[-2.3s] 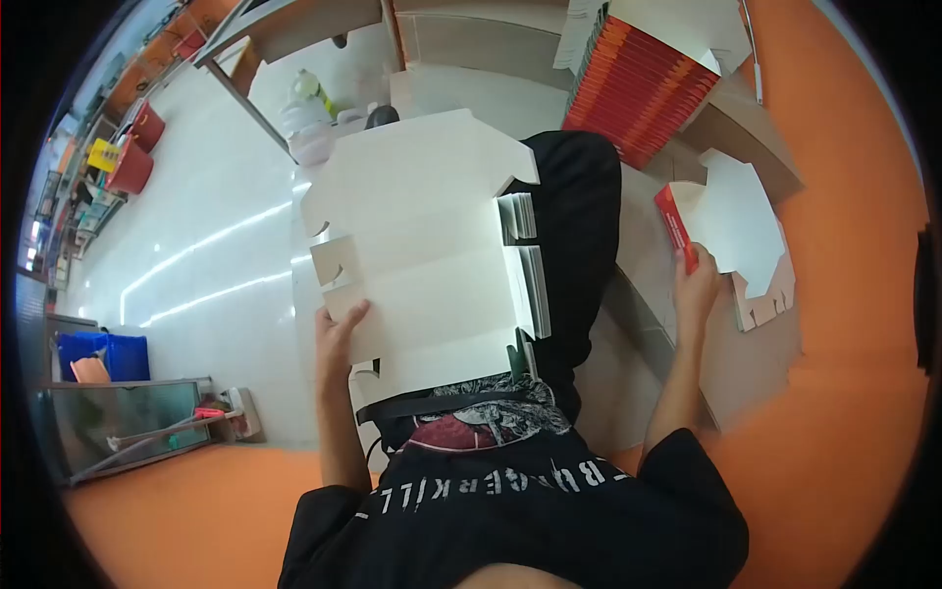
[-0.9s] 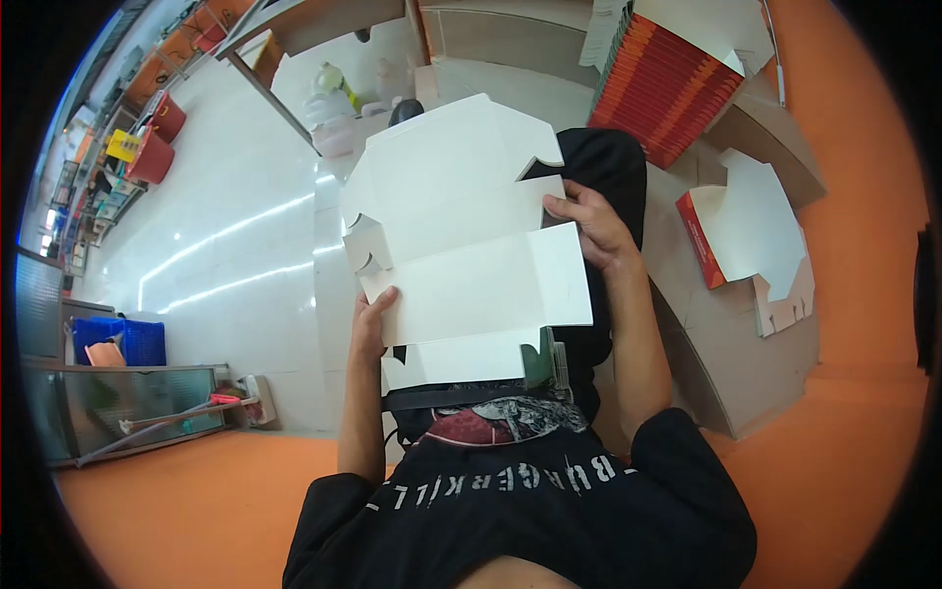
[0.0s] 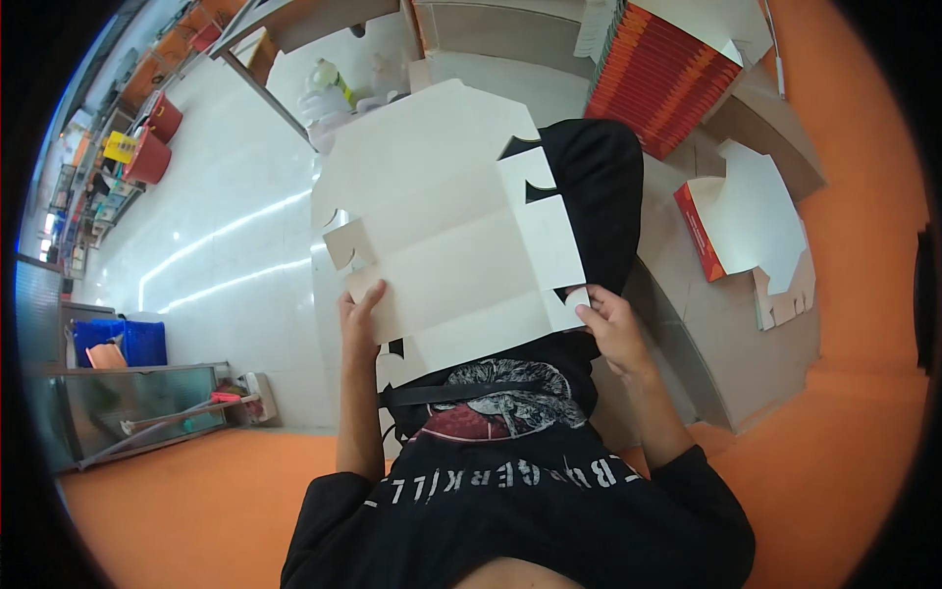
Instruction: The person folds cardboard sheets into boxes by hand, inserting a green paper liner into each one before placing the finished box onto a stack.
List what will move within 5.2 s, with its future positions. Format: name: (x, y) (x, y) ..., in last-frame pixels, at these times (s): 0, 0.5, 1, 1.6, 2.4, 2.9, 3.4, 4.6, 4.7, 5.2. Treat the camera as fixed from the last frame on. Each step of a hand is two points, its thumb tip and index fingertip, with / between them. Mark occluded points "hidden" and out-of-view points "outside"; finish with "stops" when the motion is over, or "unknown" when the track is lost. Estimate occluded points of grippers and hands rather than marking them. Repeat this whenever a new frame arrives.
stack of flat cardboard box blanks: (445, 236) (436, 235) (429, 241) (433, 252) (404, 218) (410, 234) (409, 256) (452, 354) stops
red and white cardboard box with green flaps: hidden hidden (441, 238) (446, 248) (444, 263) (438, 244) (424, 249) (284, 183) (296, 185) (384, 231)
left hand: (381, 280)/(378, 273) (381, 285)/(380, 278) (379, 285)/(381, 278) (386, 298)/(384, 289) (377, 293)/(383, 291) (345, 309)/(338, 293) (359, 321)/(356, 310) (359, 256)/(331, 265) (379, 255)/(348, 262) (442, 269)/(433, 230)
right hand: (575, 306)/(567, 291) (575, 299)/(572, 246) (545, 258)/(539, 243) (562, 267)/(572, 252) (588, 289)/(598, 275) (592, 265)/(596, 246) (544, 260)/(529, 266) (477, 318)/(472, 285) (468, 301)/(456, 266) (464, 264)/(484, 225)

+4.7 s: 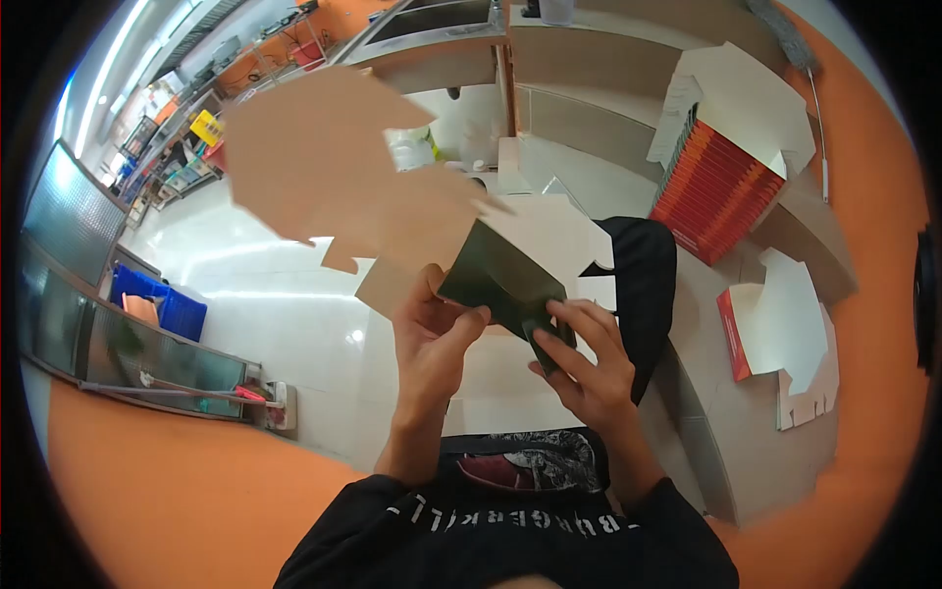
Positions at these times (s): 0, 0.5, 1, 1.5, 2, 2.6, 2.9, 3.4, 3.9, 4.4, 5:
red and white cardboard box with green flaps: (427, 236) (484, 291) (497, 270) (515, 259) (512, 250) (507, 236) (513, 214) (509, 228) (582, 289) (535, 203) (559, 219)
left hand: (482, 308)/(459, 307) (523, 331)/(523, 299) (492, 373)/(501, 358) (512, 300)/(519, 291) (516, 296)/(538, 283) (494, 211)/(499, 179) (510, 226)/(516, 187) (518, 234)/(522, 225) (465, 268)/(499, 256) (468, 276)/(470, 259) (488, 252)/(473, 241)
right hand: (538, 360)/(539, 330) (540, 331)/(563, 303) (598, 232)/(606, 224) (562, 344)/(566, 317) (577, 306)/(579, 280) (534, 341)/(553, 299) (520, 297)/(545, 256) (539, 292)/(550, 248) (638, 224)/(630, 193) (641, 243)/(639, 230) (567, 229)/(596, 199)

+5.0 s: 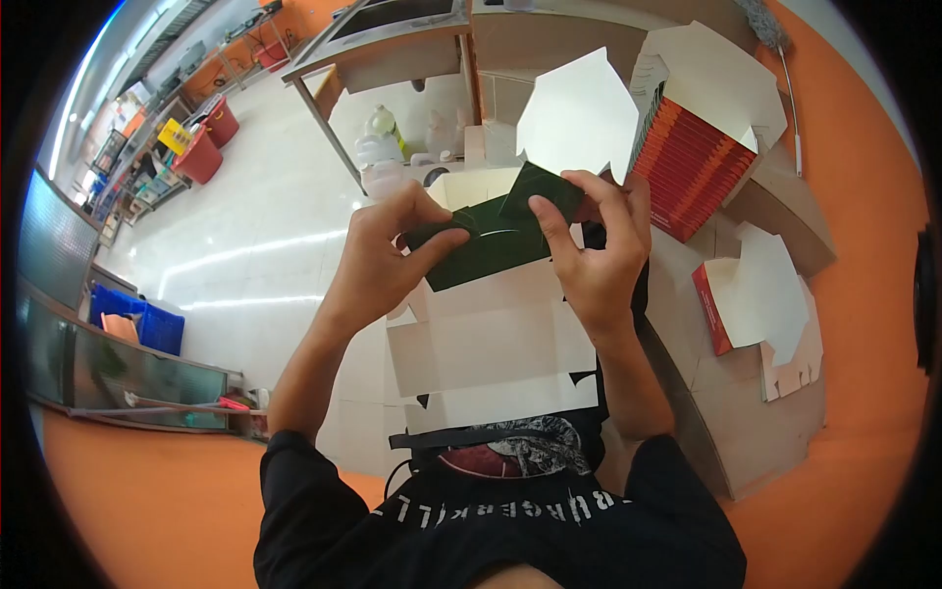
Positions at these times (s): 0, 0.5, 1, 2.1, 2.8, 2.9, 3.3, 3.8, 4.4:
stack of flat cardboard box blanks: (493, 336) (493, 336) (493, 336) (493, 336) (493, 336) (493, 336) (493, 336) (493, 336) (502, 303)
red and white cardboard box with green flaps: (523, 199) (497, 192) (538, 238) (761, 283) (768, 291) (771, 291) (756, 285) (760, 288) (750, 289)
left hand: (453, 238)/(436, 227) (491, 256)/(476, 227) (407, 244)/(430, 220) (468, 263)/(473, 247) (460, 265)/(466, 251) (459, 265)/(463, 251) (459, 267)/(466, 255) (422, 272)/(425, 260) (416, 330)/(403, 317)
right hand: (531, 208)/(560, 177) (468, 303)/(521, 184) (566, 340)/(612, 226) (735, 326)/(767, 313) (760, 343)/(785, 329) (763, 339)/(785, 326) (737, 324)/(765, 317) (743, 323)/(777, 314) (584, 333)/(595, 321)

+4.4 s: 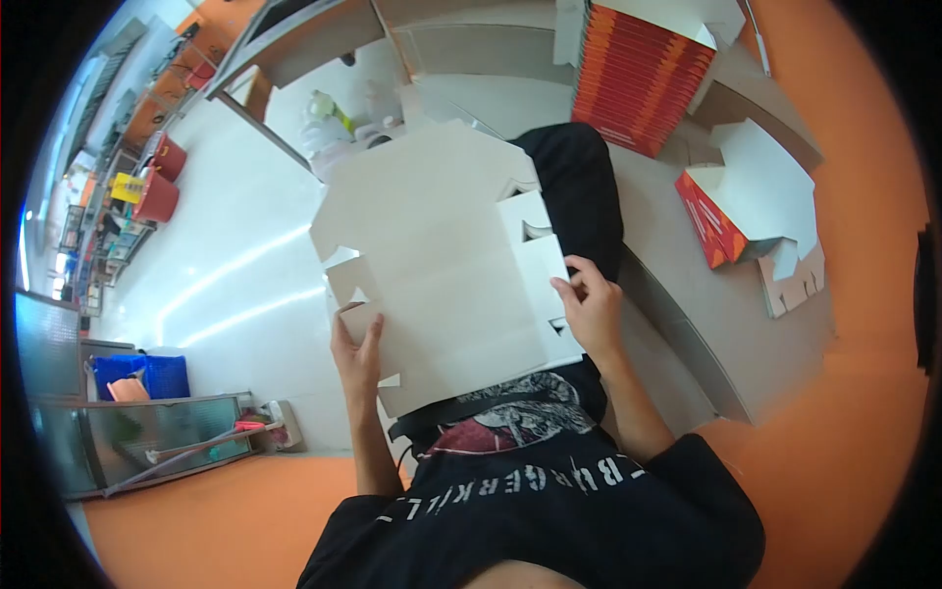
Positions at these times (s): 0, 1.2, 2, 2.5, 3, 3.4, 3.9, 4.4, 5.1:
stack of flat cardboard box blanks: (445, 272) (426, 374) stops
red and white cardboard box with green flaps: (445, 268) (438, 252) (441, 262) (409, 249) (360, 207) (365, 218) (367, 222) (427, 206) (416, 183)
left hand: (375, 316)/(361, 306) (335, 332)/(341, 323) (472, 310)/(441, 284) (453, 260)/(448, 249) (422, 242)/(409, 241) (448, 254)/(429, 251) (463, 274)/(449, 267) (389, 316)/(409, 295) (412, 224)/(431, 209)
right hand: (555, 279)/(565, 264) (598, 318)/(606, 309) (493, 315)/(487, 292) (555, 299)/(561, 271) (501, 300)/(492, 279) (497, 280)/(496, 261) (490, 293)/(502, 235) (558, 137)/(544, 155) (479, 225)/(485, 187)

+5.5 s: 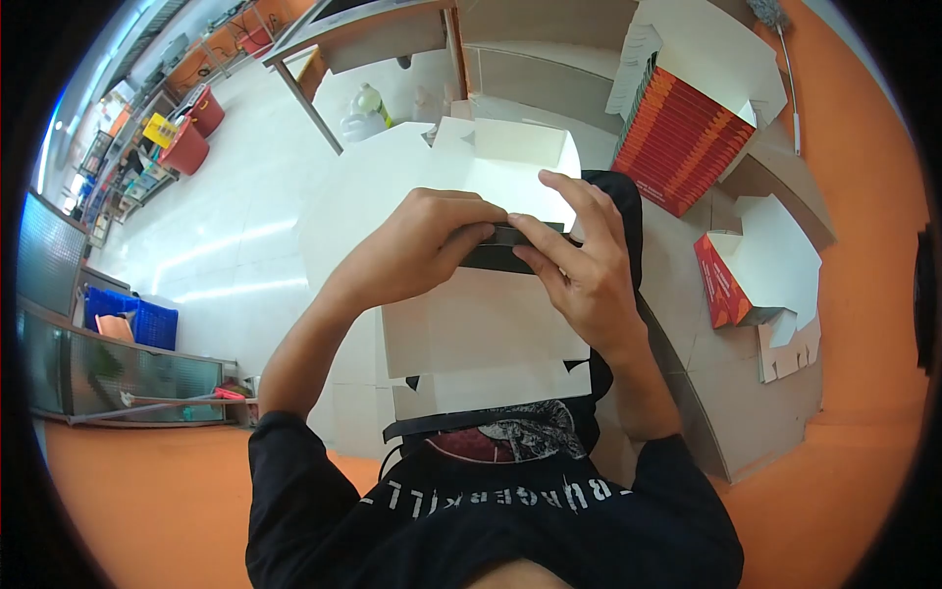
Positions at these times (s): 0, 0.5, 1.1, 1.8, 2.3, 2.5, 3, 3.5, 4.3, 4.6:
red and white cardboard box with green flaps: (471, 191) (485, 162) (483, 112) (468, 119) (479, 129) (478, 129) (509, 154) (607, 224) (554, 176) (527, 156)
left hand: (486, 227)/(504, 215) (475, 122)/(481, 112) (481, 112)/(479, 106) (463, 136)/(462, 126) (478, 151)/(473, 148) (491, 162)/(488, 157) (505, 176)/(509, 152) (438, 220)/(447, 213) (457, 225)/(452, 207) (463, 220)/(450, 211)
right hand: (522, 253)/(522, 216) (473, 286)/(493, 249) (512, 202)/(541, 167) (514, 224)/(526, 191) (516, 231)/(524, 200) (516, 221)/(529, 193) (544, 176)/(586, 137) (644, 113)/(632, 119) (560, 202)/(590, 164) (549, 207)/(563, 169)

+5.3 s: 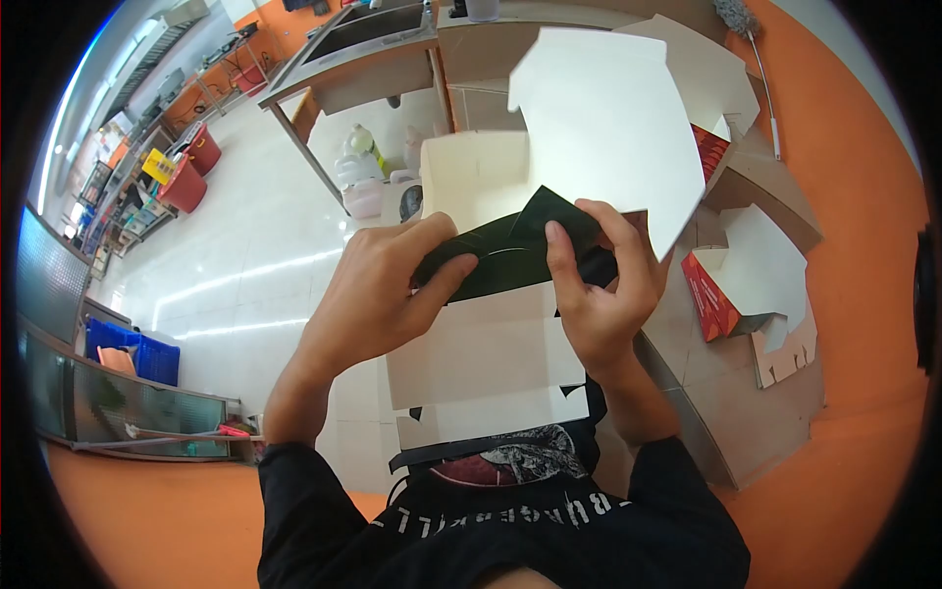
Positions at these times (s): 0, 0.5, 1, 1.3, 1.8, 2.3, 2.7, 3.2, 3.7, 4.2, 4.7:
stack of flat cardboard box blanks: (483, 356) (483, 356) (483, 356) (483, 356) (483, 356) (483, 356) (483, 356) (486, 321) (489, 324) (488, 321) (485, 311)
red and white cardboard box with green flaps: (530, 199) (500, 198) (631, 209) (780, 230) (751, 272) (755, 279) (757, 277) (752, 289) (763, 287) stops
left hand: (468, 265)/(443, 260) (464, 268)/(451, 259) (500, 309)/(524, 260) (471, 305)/(487, 289) (468, 305)/(479, 294) (445, 308)/(454, 303) (413, 292)/(413, 284) (400, 353)/(397, 342) (406, 352)/(407, 343) (404, 352)/(406, 342) (389, 346)/(391, 337)
right hand: (551, 233)/(578, 207) (516, 268)/(531, 209) (614, 307)/(676, 244) (753, 289)/(794, 286) (734, 313)/(759, 324) (718, 328)/(742, 308) (706, 312)/(728, 294) (717, 321)/(723, 304) (748, 322)/(759, 313) (574, 335)/(586, 321) (587, 332)/(595, 324)

